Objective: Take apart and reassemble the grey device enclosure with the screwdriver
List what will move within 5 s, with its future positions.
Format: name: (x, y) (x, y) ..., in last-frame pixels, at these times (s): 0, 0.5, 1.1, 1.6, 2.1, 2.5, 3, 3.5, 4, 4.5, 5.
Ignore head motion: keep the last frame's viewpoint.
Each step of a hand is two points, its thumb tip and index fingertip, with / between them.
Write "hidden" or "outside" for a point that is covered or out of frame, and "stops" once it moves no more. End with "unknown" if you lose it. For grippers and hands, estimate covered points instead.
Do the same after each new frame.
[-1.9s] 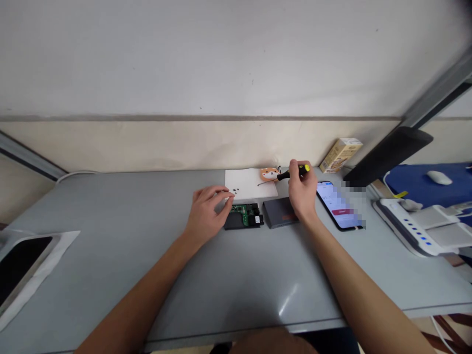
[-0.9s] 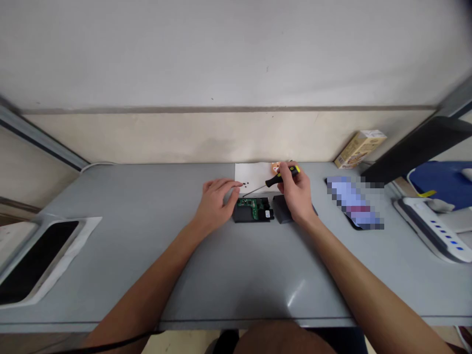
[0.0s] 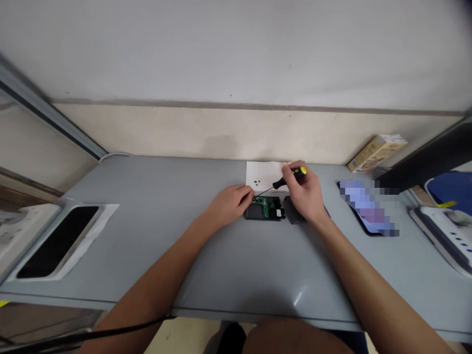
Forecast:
black and yellow screwdriver: (282, 182) (271, 176) (272, 175) (274, 173) (278, 174) (282, 179) (284, 178) (280, 180) (280, 179) (278, 175) (322, 207)
grey vented enclosure cover: (294, 211) (294, 211) (294, 211) (294, 211) (294, 211) (294, 211) (294, 211) (294, 211) (294, 211) (294, 211) (308, 207)
left hand: (252, 194)/(254, 202) (254, 194)/(255, 200) (254, 193)/(253, 201) (254, 193)/(253, 200) (255, 193)/(252, 201) (254, 195)/(254, 198) (255, 195)/(254, 198) (256, 195)/(254, 200) (255, 194)/(254, 199) (256, 196)/(255, 201) (251, 219)/(259, 195)
right hand: (285, 168)/(285, 175) (268, 156)/(272, 165) (291, 150)/(274, 159) (300, 147)/(274, 153) (300, 147)/(276, 151) (304, 147)/(288, 162) (298, 149)/(288, 164) (292, 152)/(287, 163) (298, 149)/(285, 162) (278, 157)/(279, 163) (314, 224)/(304, 198)

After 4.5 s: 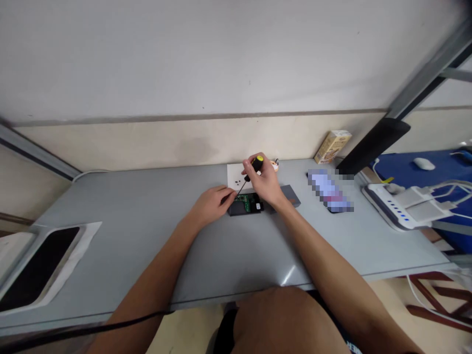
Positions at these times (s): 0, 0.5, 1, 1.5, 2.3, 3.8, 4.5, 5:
black and yellow screwdriver: (250, 174) (293, 196) (274, 203) (264, 194) (265, 177) (269, 184) (265, 177) (273, 176)
enclosure base with green circuit board: (245, 204) (244, 202) (247, 207) (244, 207) (253, 205) stops
grey vented enclosure cover: (287, 197) (282, 198) (264, 206) (255, 206) (253, 199) (253, 196) stops
left hand: (236, 195)/(237, 200) (235, 216)/(240, 193) (242, 223)/(244, 194) (245, 222)/(249, 195) (238, 197)/(238, 205) (239, 201)/(239, 198) (236, 201)/(243, 195) (241, 203)/(251, 197)
right hand: (247, 159)/(250, 164) (288, 212)/(279, 191) (270, 219)/(261, 201) (253, 198)/(253, 195) (272, 167)/(265, 176) (280, 163)/(272, 178) (274, 167)/(265, 176) (287, 160)/(278, 171)

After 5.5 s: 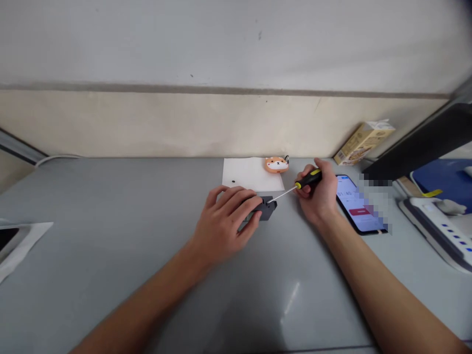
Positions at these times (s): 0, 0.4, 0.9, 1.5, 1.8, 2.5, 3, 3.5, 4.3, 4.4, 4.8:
black and yellow screwdriver: (301, 183) (302, 185) (305, 184) (267, 180) (266, 181) (270, 178) (273, 181) (269, 183) (285, 173) (286, 172) (289, 172)
enclosure base with green circuit board: (264, 213) (266, 215) (265, 215) (249, 215) (249, 215) (249, 215) (249, 215) (249, 215) (254, 214) (254, 216) (258, 222)
grey vented enclosure cover: (263, 206) (263, 206) (261, 206) (249, 206) (249, 206) (249, 206) (249, 206) (249, 206) (253, 198) (254, 217) (259, 236)
small black screw: hidden hidden hidden hidden hidden (235, 179) (231, 188) (229, 193) (244, 174) (245, 174) (247, 172)
left hand: (255, 211)/(263, 204) (257, 212)/(267, 205) (255, 210)/(269, 209) (231, 198)/(245, 190) (225, 192)/(234, 180) (224, 190)/(233, 183) (228, 193)/(234, 186) (228, 194)/(228, 195) (239, 211)/(236, 200) (240, 209)/(238, 202) (243, 210)/(242, 210)
right hand: (315, 159)/(308, 176) (316, 160)/(309, 176) (321, 158)/(315, 175) (279, 170)/(267, 178) (276, 171)/(266, 178) (284, 165)/(270, 174) (294, 160)/(278, 175) (293, 162)/(273, 177) (310, 153)/(292, 167) (311, 153)/(293, 166) (314, 151)/(296, 166)

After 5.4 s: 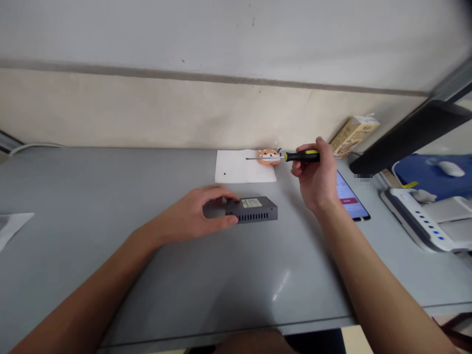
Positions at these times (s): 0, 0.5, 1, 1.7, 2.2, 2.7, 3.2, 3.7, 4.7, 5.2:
black and yellow screwdriver: (291, 156) (280, 173) (275, 176) (272, 175) (274, 171) (255, 174) (280, 163) (310, 173) (307, 175) (316, 170)
enclosure base with green circuit board: (251, 204) (248, 193) (251, 198) hidden hidden hidden hidden hidden hidden hidden
grey vented enclosure cover: (252, 213) (248, 201) (249, 204) (247, 201) (246, 200) (249, 203) (255, 202) (261, 204) stops
small black screw: (225, 174) (225, 174) (225, 174) (225, 174) (225, 174) (223, 174) (239, 166) (271, 192) hidden hidden
small black screw: (247, 158) (237, 192) (232, 195) hidden hidden hidden hidden hidden hidden hidden
left hand: (238, 219)/(240, 204) (230, 198)/(234, 204) (232, 205)/(233, 198) (232, 200)/(228, 194) (233, 203)/(227, 198) (237, 208)/(233, 199) (251, 208)/(255, 198) (253, 208)/(262, 199) (256, 209)/(270, 197) (254, 208)/(269, 199)
right hand: (325, 132)/(303, 153) (303, 143)/(291, 163) (296, 147)/(284, 165) (294, 147)/(282, 166) (297, 146)/(283, 163) (266, 162)/(255, 171) (301, 145)/(287, 158) (328, 145)/(326, 164) (326, 147)/(320, 168) (339, 142)/(332, 164)

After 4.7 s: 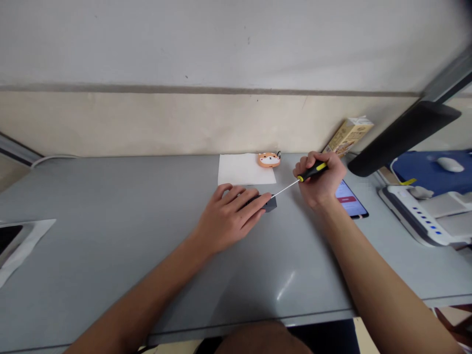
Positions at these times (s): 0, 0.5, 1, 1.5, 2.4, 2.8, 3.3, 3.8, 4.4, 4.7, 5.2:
black and yellow screwdriver: (304, 176) (312, 171) (316, 183) (296, 205) (274, 220) (296, 210) (296, 207) (301, 189) (298, 189) (298, 189) (302, 188)
grey vented enclosure cover: (264, 203) (262, 201) (250, 201) (246, 199) (247, 204) (248, 204) (248, 204) (248, 204) (248, 204) (248, 204) (240, 219)
left hand: (257, 209)/(269, 198) (255, 209)/(269, 199) (239, 201)/(241, 188) (234, 192)/(235, 190) (235, 194)/(239, 191) (234, 194)/(241, 192) (259, 236)/(260, 228) (229, 177)/(231, 178) (221, 181)/(225, 179) (229, 185)/(228, 187) (233, 198)/(252, 196)
right hand: (320, 149)/(315, 169) (332, 145)/(327, 165) (330, 161)/(320, 174) (300, 180)/(297, 201) (270, 204)/(263, 223) (302, 191)/(293, 212) (301, 185)/(293, 205) (316, 170)/(306, 181) (313, 171)/(305, 181) (316, 172)/(306, 181) (317, 171)/(305, 182)

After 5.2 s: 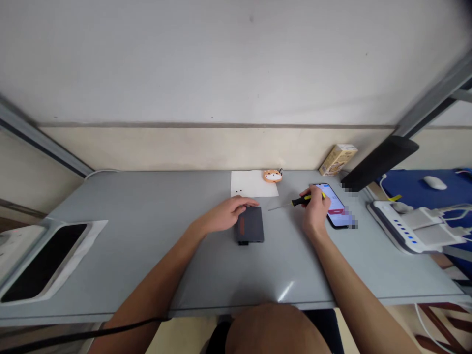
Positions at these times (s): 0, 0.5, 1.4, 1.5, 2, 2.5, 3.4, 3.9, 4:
black and yellow screwdriver: (299, 201) (293, 209) (287, 213) (292, 209) (293, 208) (297, 205) (297, 200) (298, 206) (296, 207)
grey vented enclosure cover: (250, 224) (247, 224) (253, 232) (255, 231) (265, 232) (265, 234) (265, 234) (251, 228) (249, 227)
left hand: (244, 207)/(259, 206) (244, 204)/(258, 210) (261, 218)/(265, 220) (265, 226)/(267, 223) (263, 229)/(269, 224) (268, 232)/(268, 226) (235, 187)/(237, 186) (245, 238)/(251, 211) (250, 241)/(251, 211)
right hand: (311, 188)/(302, 196) (301, 193)/(295, 205) (293, 196)/(288, 208) (299, 192)/(293, 205) (299, 191)/(294, 202) (304, 189)/(298, 199) (309, 187)/(304, 193) (309, 190)/(302, 198) (306, 193)/(298, 203)

